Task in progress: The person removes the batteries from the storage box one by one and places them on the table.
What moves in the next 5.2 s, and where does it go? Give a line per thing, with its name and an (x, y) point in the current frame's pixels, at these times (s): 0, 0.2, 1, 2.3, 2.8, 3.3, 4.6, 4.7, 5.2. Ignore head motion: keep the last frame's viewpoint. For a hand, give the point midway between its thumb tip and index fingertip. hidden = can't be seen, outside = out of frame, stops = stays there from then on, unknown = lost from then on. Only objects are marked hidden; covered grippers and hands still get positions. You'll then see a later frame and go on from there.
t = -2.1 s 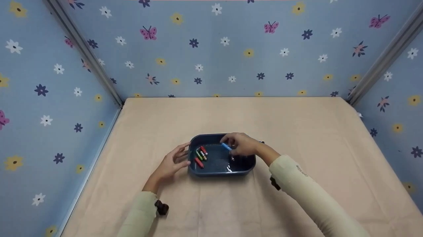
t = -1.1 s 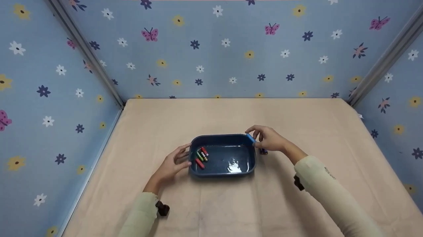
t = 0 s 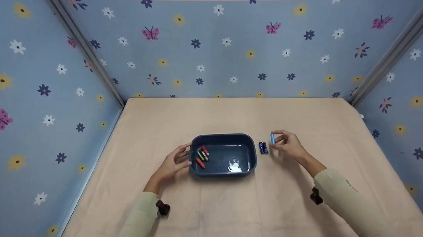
light blue battery: (272, 139) (273, 140) (268, 146) stops
right hand: (266, 136) (267, 138) (263, 143) (263, 135) (259, 133) (248, 130) (211, 134) (210, 134) (204, 142)

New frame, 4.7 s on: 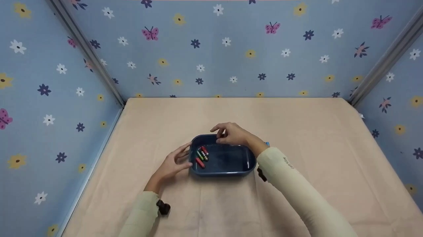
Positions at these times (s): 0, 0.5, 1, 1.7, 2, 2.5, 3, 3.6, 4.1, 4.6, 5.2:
red battery: (205, 151) (205, 151) (205, 151) (206, 152) (207, 154) (209, 155) (211, 154) (214, 155) (220, 152) (225, 147) (233, 145)
right hand: (209, 134) (203, 142) (200, 147) (200, 152) (202, 153) (204, 153) (205, 153) (208, 153) (215, 150) (219, 145) (228, 143)

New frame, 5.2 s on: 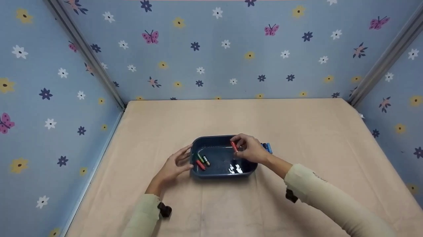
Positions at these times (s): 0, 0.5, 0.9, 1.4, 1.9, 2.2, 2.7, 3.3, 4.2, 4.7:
red battery: (234, 147) (244, 143) (256, 140) (271, 139) (274, 141) (272, 145) (272, 146) stops
right hand: (229, 145) (238, 141) (249, 138) (265, 138) (268, 139) (266, 142) (266, 145) (265, 144) (264, 145) (264, 140)

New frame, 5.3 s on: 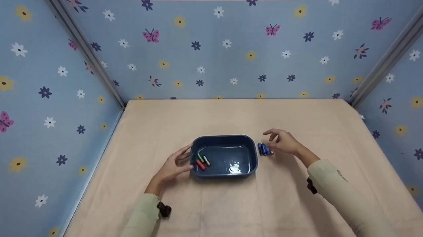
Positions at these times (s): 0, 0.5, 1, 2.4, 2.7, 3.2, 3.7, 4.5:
right hand: (261, 137) (252, 137) (241, 134) (207, 145) (205, 150) (201, 155) (199, 158) (201, 158)

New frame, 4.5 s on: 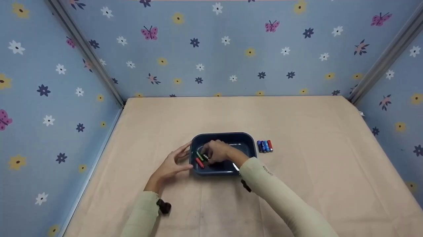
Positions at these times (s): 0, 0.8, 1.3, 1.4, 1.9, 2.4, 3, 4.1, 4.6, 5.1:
black and gold battery: (206, 157) (212, 155) (220, 155) (222, 156) (228, 151) (237, 143) (250, 137) (273, 136) (273, 141) (272, 143)
right hand: (201, 156) (207, 154) (215, 154) (216, 154) (223, 150) (231, 141) (245, 136) (267, 135) (267, 139) (267, 141)

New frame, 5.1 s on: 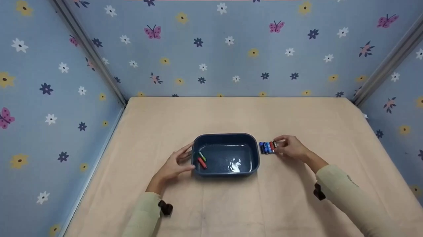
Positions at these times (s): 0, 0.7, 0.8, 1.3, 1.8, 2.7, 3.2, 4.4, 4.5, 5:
right hand: (270, 142) (269, 142) (268, 142) (268, 142) (270, 131) (242, 127) (225, 129) (202, 145) (201, 147) (198, 150)

